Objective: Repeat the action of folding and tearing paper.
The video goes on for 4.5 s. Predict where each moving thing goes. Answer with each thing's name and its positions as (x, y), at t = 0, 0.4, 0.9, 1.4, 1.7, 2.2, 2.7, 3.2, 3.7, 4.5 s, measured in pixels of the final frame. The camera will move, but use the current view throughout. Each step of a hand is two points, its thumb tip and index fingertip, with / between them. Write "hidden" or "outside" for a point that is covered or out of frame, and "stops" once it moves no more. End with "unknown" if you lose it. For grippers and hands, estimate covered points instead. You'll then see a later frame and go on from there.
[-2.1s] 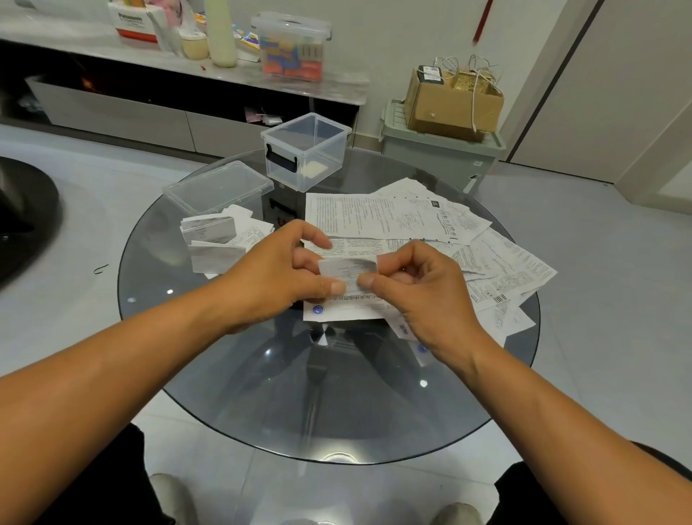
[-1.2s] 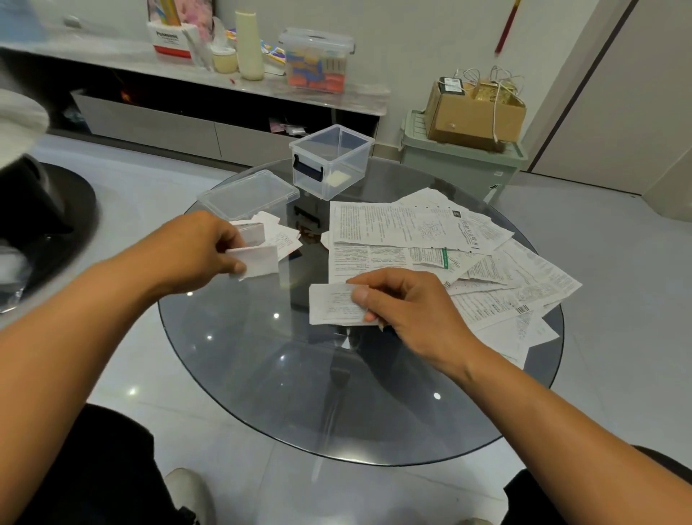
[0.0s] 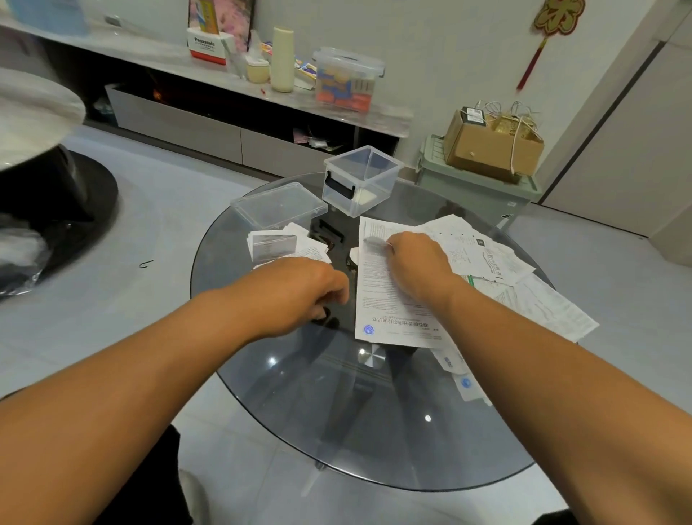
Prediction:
printed leaflet with QR code: (432, 245) (399, 294) (410, 329) (423, 283) (425, 293) (426, 314) (418, 320) (415, 314) (394, 308) (416, 298)
left hand: (324, 307)/(343, 301) (315, 301)/(336, 281) (350, 340)/(393, 314) (393, 300)/(383, 259) (389, 285)/(381, 283) (408, 319)/(397, 306) (402, 329)/(401, 305) (402, 335)/(396, 300) (390, 301)/(400, 273) (410, 272)/(414, 301)
right hand: (394, 246)/(389, 256) (415, 333)/(385, 321) (420, 357)/(415, 314) (434, 309)/(459, 273) (412, 329)/(434, 283) (427, 314)/(432, 327) (420, 321)/(434, 296) (438, 297)/(421, 293) (401, 327)/(402, 311) (424, 304)/(431, 311)

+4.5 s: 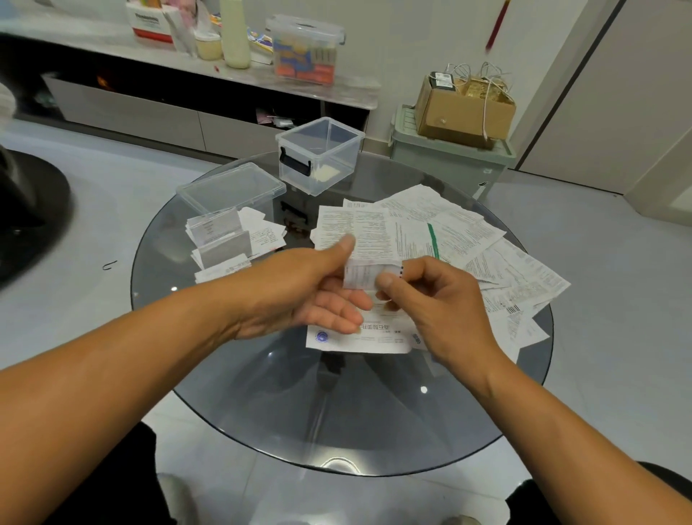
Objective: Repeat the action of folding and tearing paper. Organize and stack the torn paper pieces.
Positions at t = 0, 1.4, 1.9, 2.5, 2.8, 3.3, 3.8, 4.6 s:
small folded printed leaflet: (223, 270) (269, 334) (258, 338) (223, 285) stops
printed leaflet with QR code: (371, 275) (301, 293) (254, 321) hidden hidden hidden hidden hidden
long leaflet with blue logo: (361, 249) (361, 249) (361, 249) (361, 249) (361, 249) (326, 287) (324, 291) (362, 325)
left hand: (364, 246)/(375, 278) (240, 320)/(264, 316) (231, 315)/(259, 239) (289, 355)/(279, 291) (303, 338)/(274, 277) (317, 350)/(301, 276) (316, 354)/(302, 274) (316, 290)/(341, 252)
right hand: (385, 280)/(393, 287) (323, 296)/(311, 286) (278, 315)/(283, 320) (331, 300)/(295, 289) (408, 300)/(381, 263) (352, 305)/(344, 282) (362, 307)/(339, 263) (392, 325)/(382, 315)

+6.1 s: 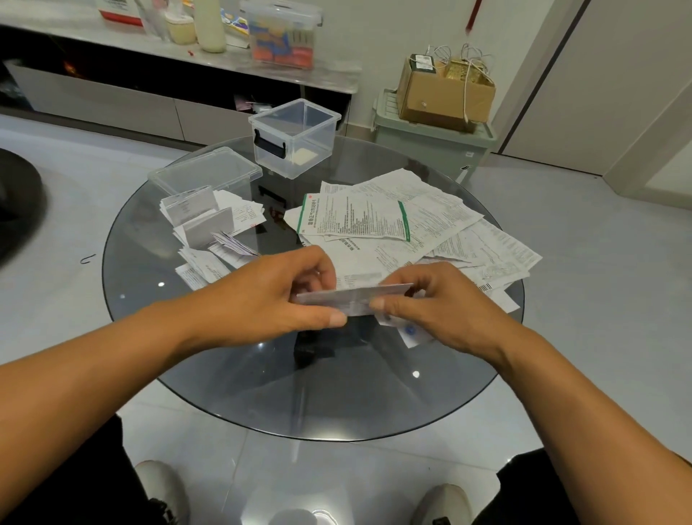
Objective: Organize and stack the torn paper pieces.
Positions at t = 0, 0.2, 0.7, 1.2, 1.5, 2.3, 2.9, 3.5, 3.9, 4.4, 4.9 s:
printed leaflet with QR code: (235, 249) (235, 249) (235, 249) (235, 249) (235, 249) (235, 249) (235, 249) (235, 249) (250, 249) (284, 284) hidden
long leaflet with blue logo: (353, 299) (345, 296) (346, 308) (313, 305) (308, 308) (321, 278) (312, 275) (303, 263) (277, 262) (275, 297) (276, 288)
left hand: (342, 315)/(335, 291) (331, 303)/(337, 256) (325, 319)/(338, 284) (316, 338)/(337, 252) (323, 318)/(336, 266) (323, 269)/(317, 267) (317, 275)/(317, 266) (225, 259)/(242, 224) (263, 239)/(266, 244) (306, 265)/(317, 270) (236, 236)/(234, 228)
right hand: (374, 298)/(375, 299) (357, 308)/(365, 266) (365, 266)/(389, 289) (331, 332)/(330, 310) (330, 332)/(333, 304) (344, 271)/(350, 274) (340, 271)/(335, 259) (336, 257)/(334, 260) (319, 259)/(320, 262) (305, 294)/(315, 288) (308, 285)/(313, 289)

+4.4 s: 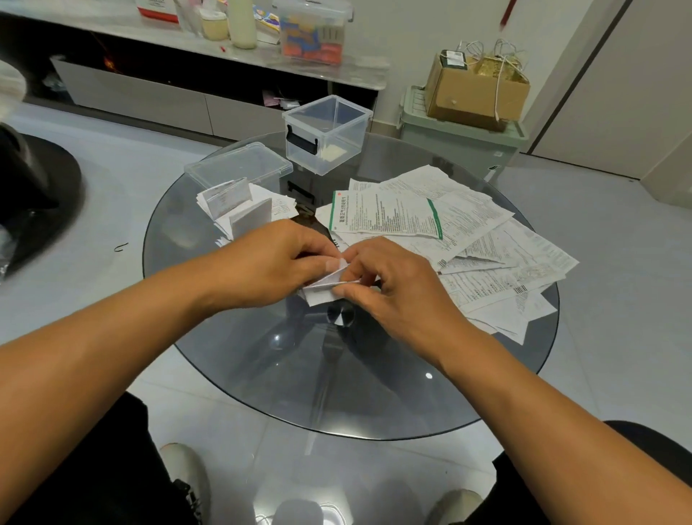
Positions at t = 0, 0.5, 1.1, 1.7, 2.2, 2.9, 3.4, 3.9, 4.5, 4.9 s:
small folded printed leaflet: (237, 257) (237, 257) (262, 279) hidden hidden hidden hidden hidden hidden hidden
long leaflet with blue logo: (328, 292) (323, 282) (319, 265) (326, 272) (343, 250) (327, 278) (327, 271) (321, 277) (338, 268) (362, 245)
folded greyish paper slip: (250, 219) (250, 219) (250, 219) (250, 219) (303, 278) (302, 304) (301, 280) hidden hidden hidden
flat folded printed slip: (282, 207) (282, 207) (282, 207) (282, 207) (282, 207) (282, 207) (282, 207) (282, 207) (285, 235) (309, 252)
left hand: (339, 261)/(349, 266) (272, 230)/(270, 222) (266, 283)/(251, 270) (276, 215)/(263, 185) (298, 273)/(301, 268) (302, 303)/(301, 273) (303, 286)/(317, 272) (276, 215)/(275, 201) (281, 247)/(275, 236) (305, 247)/(317, 244)
right hand: (337, 290)/(347, 285) (339, 282)/(343, 286) (334, 267)/(336, 278) (343, 273)/(345, 283) (352, 257)/(357, 269) (337, 276)/(344, 287) (344, 277)/(330, 254) (329, 275)/(342, 282) (343, 269)/(351, 280) (370, 235)/(358, 243)

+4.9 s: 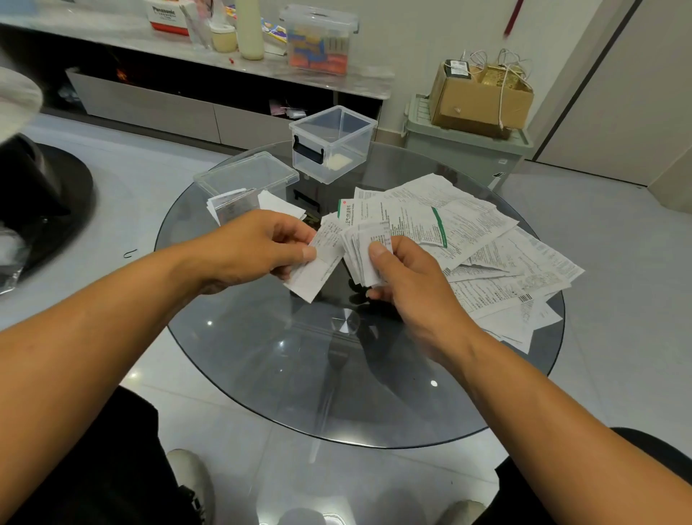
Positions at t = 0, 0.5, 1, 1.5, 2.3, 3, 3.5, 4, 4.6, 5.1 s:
long leaflet with blue logo: (367, 253) (353, 262) (368, 248) (357, 271) (326, 290) (349, 278) (376, 259) (344, 275) (326, 287) (349, 250)
folded white paper slip: (234, 205) (234, 205) (222, 202) (280, 256) (315, 293) hidden hidden hidden hidden hidden
flat folded printed slip: (317, 263) (332, 276) hidden hidden hidden hidden hidden hidden hidden hidden
folded blank white slip: (283, 206) (283, 206) (283, 206) (283, 206) (283, 206) (295, 214) (306, 246) (347, 251) hidden hidden
tiny folded white paper: hidden hidden hidden (266, 200) (266, 200) (266, 200) (266, 200) (266, 200) (277, 201) (284, 201)
left hand: (311, 255)/(322, 252) (315, 268)/(330, 266) (290, 216)/(294, 206) (275, 257)/(269, 261) (309, 301)/(325, 284) (283, 224)/(281, 224) (308, 268)/(292, 233) (330, 277)/(339, 256) (312, 237)/(328, 211) (284, 211)/(265, 213)
right hand: (374, 244)/(363, 251) (363, 252)/(352, 258) (377, 249)/(372, 231) (356, 266)/(362, 273) (328, 297)/(323, 281) (345, 281)/(345, 277) (370, 247)/(373, 251) (340, 278)/(345, 273) (338, 305)/(334, 286) (346, 255)/(356, 258)

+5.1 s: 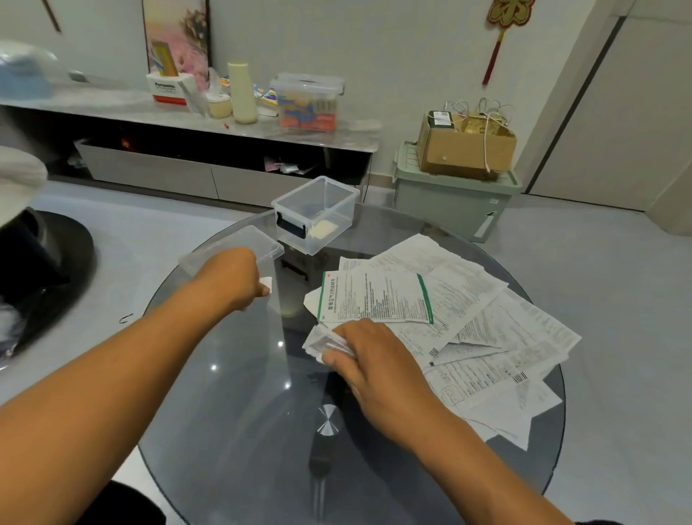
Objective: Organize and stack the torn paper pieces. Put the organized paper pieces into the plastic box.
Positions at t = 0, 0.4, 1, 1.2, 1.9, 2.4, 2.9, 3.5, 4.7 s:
long leaflet with blue logo: (328, 344) (326, 335) (326, 333) (338, 312) (344, 315) (379, 210) (217, 300) (221, 317) (196, 304)
tiny folded white paper: (265, 285) (268, 283) (280, 298) (311, 294) hidden hidden hidden hidden hidden
clear plastic box with black latch: (315, 214) (315, 214) (315, 214) (315, 214) (326, 213) (322, 218) (253, 309) (250, 309) (228, 291)
left hand: (268, 289)/(248, 293) (265, 286)/(249, 270) (284, 304)/(273, 296) (310, 301)/(304, 287) (330, 225)/(320, 192) (286, 241)/(283, 239) (201, 331)/(185, 311) (208, 332)/(210, 301) (209, 341)/(214, 263)
right hand: (324, 349)/(335, 353) (324, 333)/(326, 332) (321, 324)/(323, 321) (335, 301)/(330, 292) (349, 316)/(351, 316) (373, 213)/(374, 201) (230, 297)/(236, 296) (221, 317)/(232, 318) (384, 271)/(379, 264)

